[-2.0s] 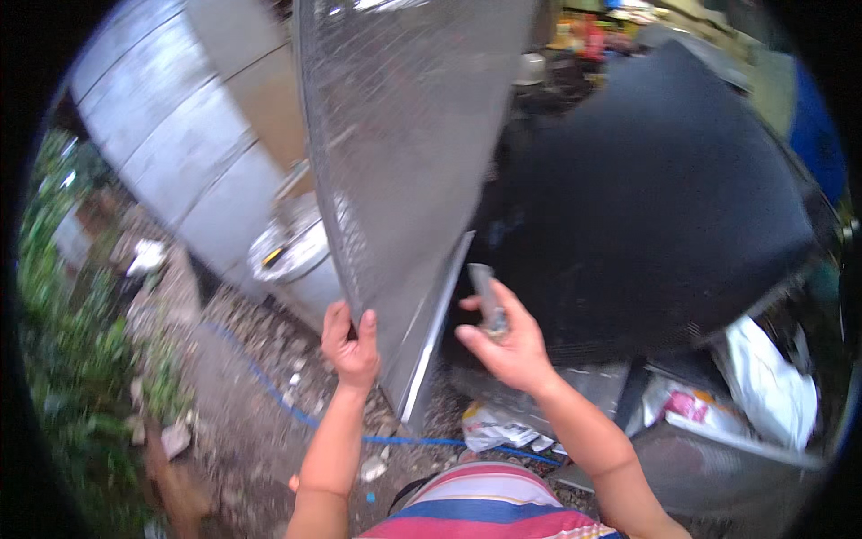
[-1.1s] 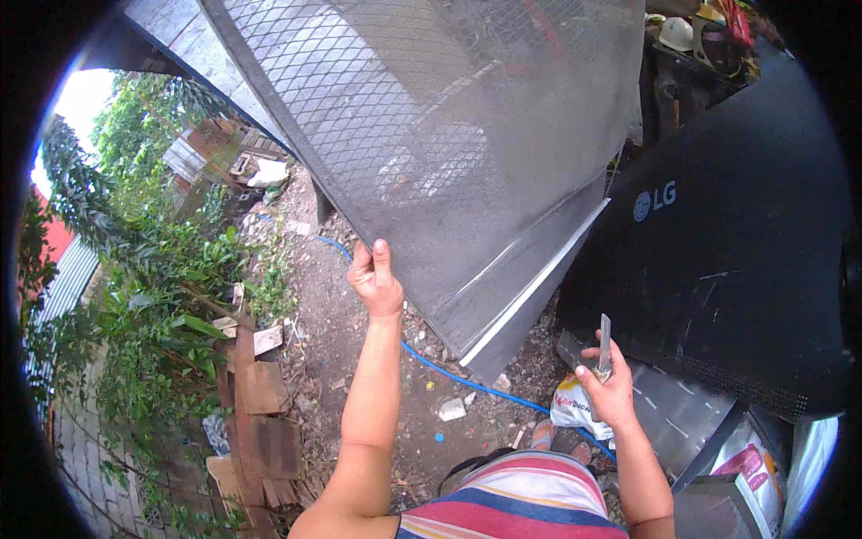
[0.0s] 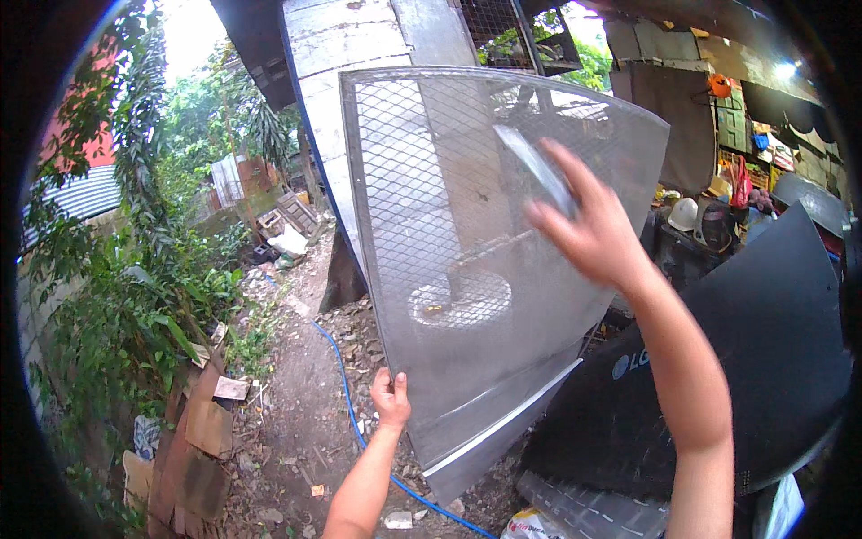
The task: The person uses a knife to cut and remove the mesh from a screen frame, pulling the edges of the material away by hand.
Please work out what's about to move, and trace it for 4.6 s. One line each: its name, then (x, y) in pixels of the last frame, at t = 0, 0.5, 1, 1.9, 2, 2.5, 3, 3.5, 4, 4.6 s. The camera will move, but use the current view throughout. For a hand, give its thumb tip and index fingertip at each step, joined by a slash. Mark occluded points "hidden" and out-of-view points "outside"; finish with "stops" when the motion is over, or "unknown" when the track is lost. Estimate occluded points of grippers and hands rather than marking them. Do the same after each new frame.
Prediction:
gray mesh screen frame: (492, 263) (524, 263) (562, 284) (596, 286) (593, 283) (584, 273) (583, 275) (575, 268) stops
knife with wrapped handle: (555, 186) (486, 73) (557, 147) (578, 137) (584, 140) (590, 138) (600, 138) (607, 122) (548, 132) (600, 119)
left hand: (401, 374)/(403, 375) (397, 202)/(356, 170) (464, 68)/(463, 77) (498, 69)/(495, 67) (495, 64)/(493, 62) (496, 64)/(489, 68) (496, 65)/(491, 60) (488, 67)/(480, 51) (490, 67)/(495, 59) (491, 66)/(497, 65)
right hand: (535, 216)/(550, 155) (456, 91)/(481, 58) (538, 130)/(559, 106) (565, 136)/(578, 83) (567, 127)/(581, 78) (570, 117)/(556, 67) (574, 115)/(557, 75) (586, 93)/(557, 69) (538, 133)/(542, 81) (587, 107)/(562, 79)

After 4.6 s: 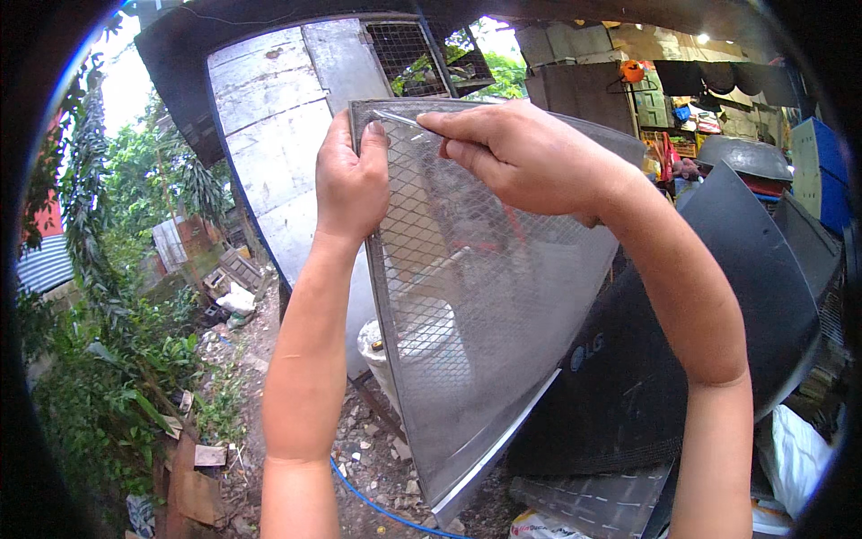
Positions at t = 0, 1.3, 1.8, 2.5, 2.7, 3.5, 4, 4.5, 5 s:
knife with wrapped handle: (471, 151) (477, 121) (481, 115) (377, 114) (376, 115) (400, 106) (473, 128) (464, 116) (480, 157)
left hand: (376, 122)/(382, 119) (376, 125)/(377, 117) (377, 120)/(381, 113) (342, 125)/(374, 116) (345, 126)/(374, 118) (355, 129)/(387, 121) (373, 132)/(383, 119) stops
right hand: (455, 144)/(435, 122) (449, 115)/(425, 102) (444, 107)/(424, 98) (360, 124)/(365, 100) (360, 126)/(364, 100) (372, 116)/(377, 101) (437, 109)/(442, 75) (448, 107)/(435, 84) (423, 113)/(419, 102)

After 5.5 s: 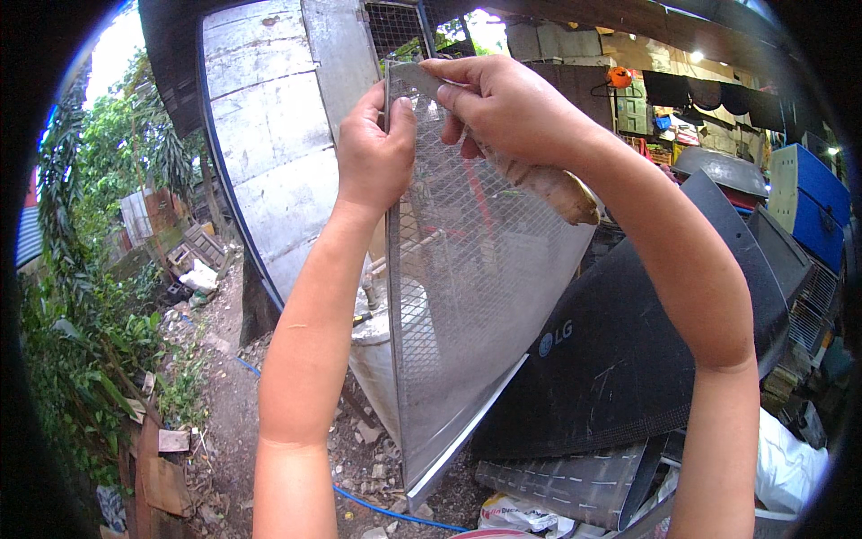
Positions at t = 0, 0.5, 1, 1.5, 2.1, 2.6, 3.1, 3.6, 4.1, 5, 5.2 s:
knife with wrapped handle: (494, 141) (498, 143) (498, 132) (485, 91) (503, 91) (507, 76) (457, 87) (442, 85) (445, 90) (447, 187) (437, 173)
left hand: (411, 96)/(416, 91) (414, 98)/(418, 89) (406, 98)/(408, 80) (411, 98)/(417, 82) (428, 108)/(434, 87) (426, 112)/(434, 89) (392, 106)/(427, 78) (377, 93)/(405, 96) (375, 88)/(413, 91) (369, 90)/(414, 100) (373, 85)/(424, 108)
right hand: (446, 89)/(424, 76) (447, 94)/(430, 70) (448, 88)/(423, 67) (464, 77)/(439, 56) (419, 86)/(468, 80) (444, 87)/(475, 72) (427, 93)/(426, 69) (414, 90)/(421, 72) (406, 91)/(409, 79) (392, 167)/(401, 147) (386, 144)/(395, 138)

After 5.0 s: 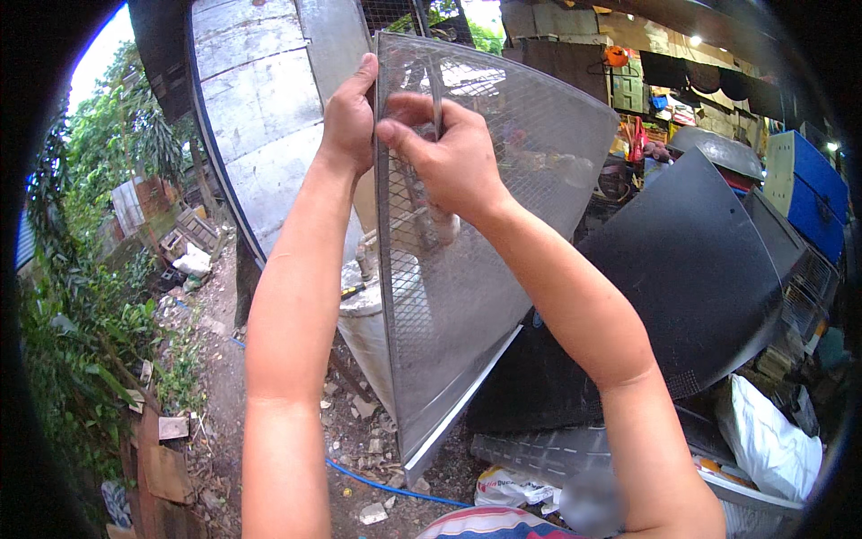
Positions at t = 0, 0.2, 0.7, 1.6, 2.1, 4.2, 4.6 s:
gray mesh screen frame: (474, 222) (472, 223) (460, 228) (457, 233) (457, 240) hidden hidden
knife with wrapped handle: (440, 148) (431, 135) (429, 128) (431, 148) (422, 157) (415, 374) (385, 330)
thin gray rubber spline: hidden hidden (404, 98) (400, 115) (397, 132) hidden (408, 360)
right hand: (386, 129)/(395, 112) (380, 107)/(389, 103) (386, 120)/(390, 120) (380, 158)/(394, 140) (385, 154)/(407, 158) (384, 378)/(407, 340) (351, 339)/(386, 293)

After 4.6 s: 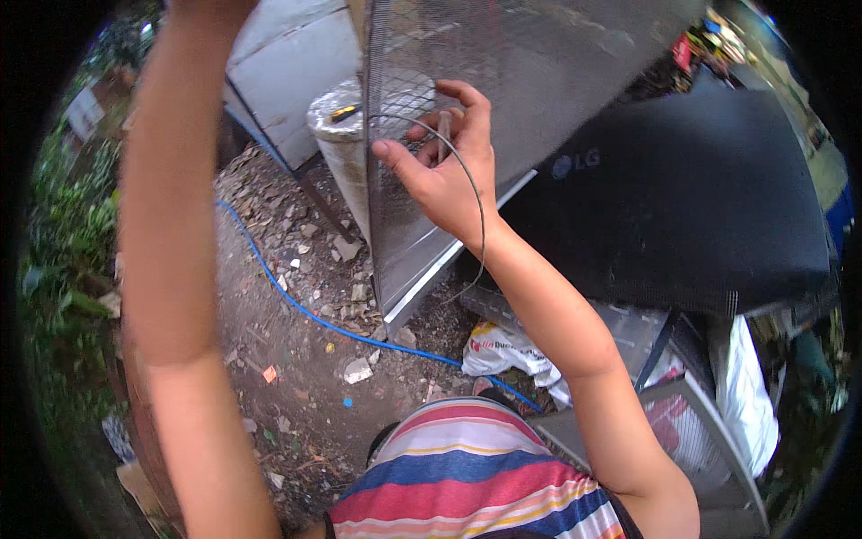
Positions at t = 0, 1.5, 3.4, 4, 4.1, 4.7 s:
gray mesh screen frame: hidden (367, 71) (298, 74) (298, 91) (291, 93) (281, 103)
knife with wrapped handle: (443, 141) (334, 132) hidden hidden hidden hidden
thin gray rubber spline: (474, 189) (371, 150) (248, 123) (312, 235) (303, 189) (275, 204)
right hand: (388, 151)/(452, 90) (311, 187)/(346, 115) (232, 98)/(237, 95) (316, 234)/(316, 231) (303, 223)/(320, 193) (251, 165)/(250, 182)

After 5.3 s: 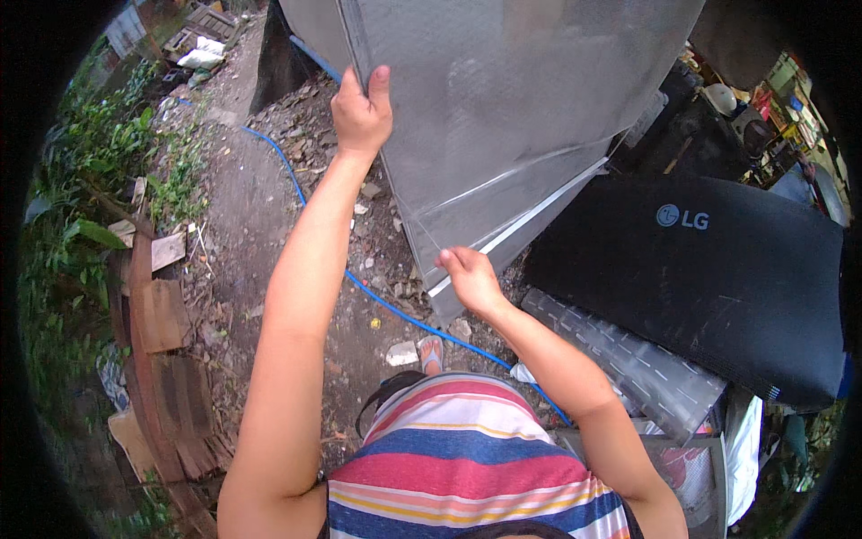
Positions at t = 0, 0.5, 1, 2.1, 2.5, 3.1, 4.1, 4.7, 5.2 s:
gray mesh screen frame: (498, 88) (506, 128) (509, 158) (464, 148) (456, 124) (460, 103) (469, 30) (479, 32) (495, 30)
thin gray rubber spline: (439, 251) (426, 242) (412, 218) (587, 299) (604, 302) (596, 306) (587, 286) (579, 287) (587, 282)
left hand: (387, 64)/(368, 68) (394, 68)/(380, 65) (434, 140)/(402, 129) (365, 132)/(353, 133) (350, 129)/(340, 134) (340, 127)/(331, 133) (353, 148)/(321, 152) (361, 147)/(335, 151) (382, 144)/(363, 149)
right hand: (444, 252)/(439, 262) (422, 233)/(415, 248) (407, 216)/(405, 226) (590, 306)/(584, 308) (601, 312)/(596, 309) (584, 309)/(582, 307) (575, 294)/(573, 291) (572, 298)/(571, 294) (580, 294)/(578, 289)

